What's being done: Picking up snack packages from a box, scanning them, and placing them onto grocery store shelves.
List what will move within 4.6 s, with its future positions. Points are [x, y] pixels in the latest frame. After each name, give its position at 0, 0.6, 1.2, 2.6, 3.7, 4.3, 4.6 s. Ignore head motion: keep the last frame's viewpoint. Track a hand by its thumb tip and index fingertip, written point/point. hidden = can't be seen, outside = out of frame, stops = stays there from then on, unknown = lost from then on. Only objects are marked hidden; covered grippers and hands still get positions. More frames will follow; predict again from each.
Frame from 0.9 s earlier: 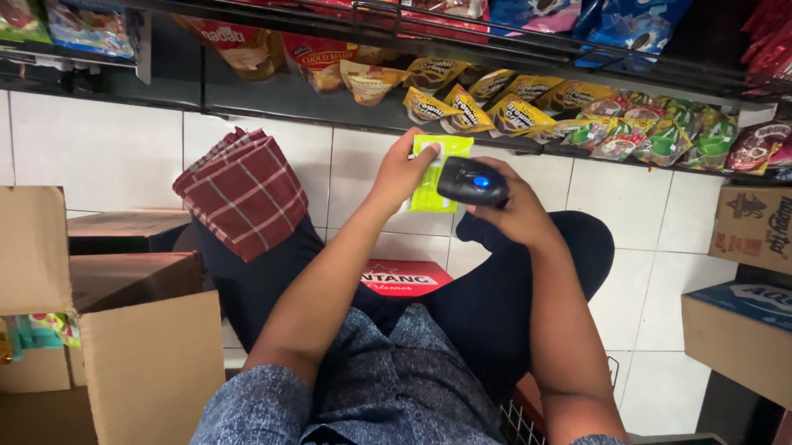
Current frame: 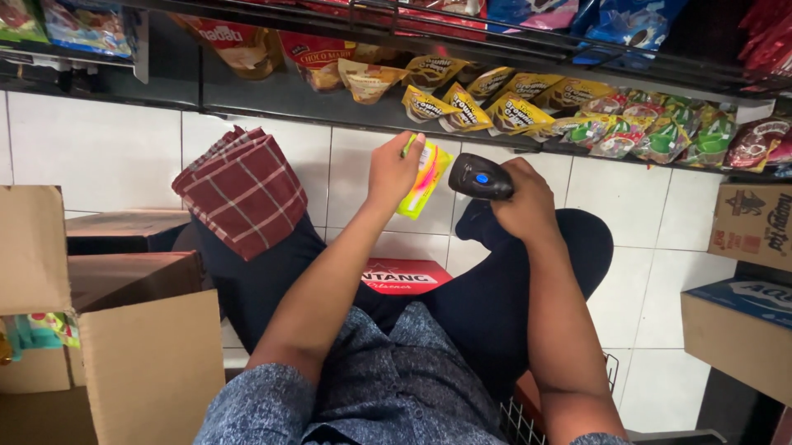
lime-green wafer packet: [423, 180] [424, 177] [434, 173] [426, 210] hidden hidden hidden
black handheld barcode scanner: [481, 178] [487, 172] [711, 130] [716, 99] stops
left hand: [422, 137]/[415, 138] [422, 134]/[416, 146] [425, 134]/[429, 132] [439, 175]/[439, 168] unknown
right hand: [494, 195]/[494, 174] [498, 194]/[498, 176] [655, 167]/[713, 144] [455, 198]/[452, 175] unknown

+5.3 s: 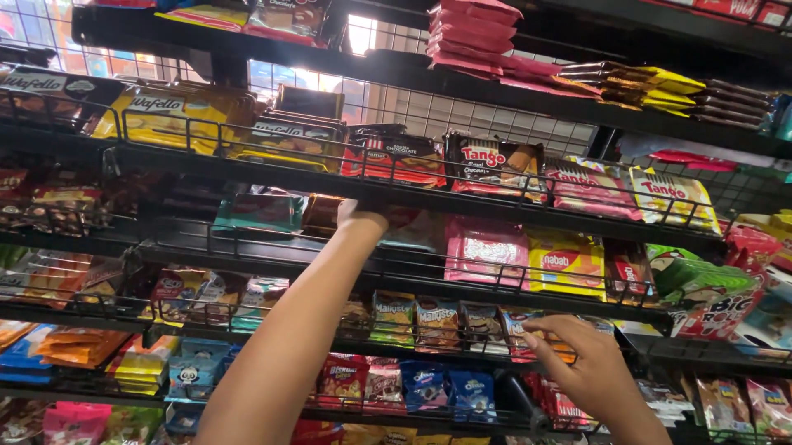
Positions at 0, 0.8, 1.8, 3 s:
left hand: [406, 206]/[384, 186] [397, 218]/[383, 188] outside outside
right hand: [530, 340]/[530, 324] [536, 339]/[539, 324] [437, 406]/[432, 397] outside

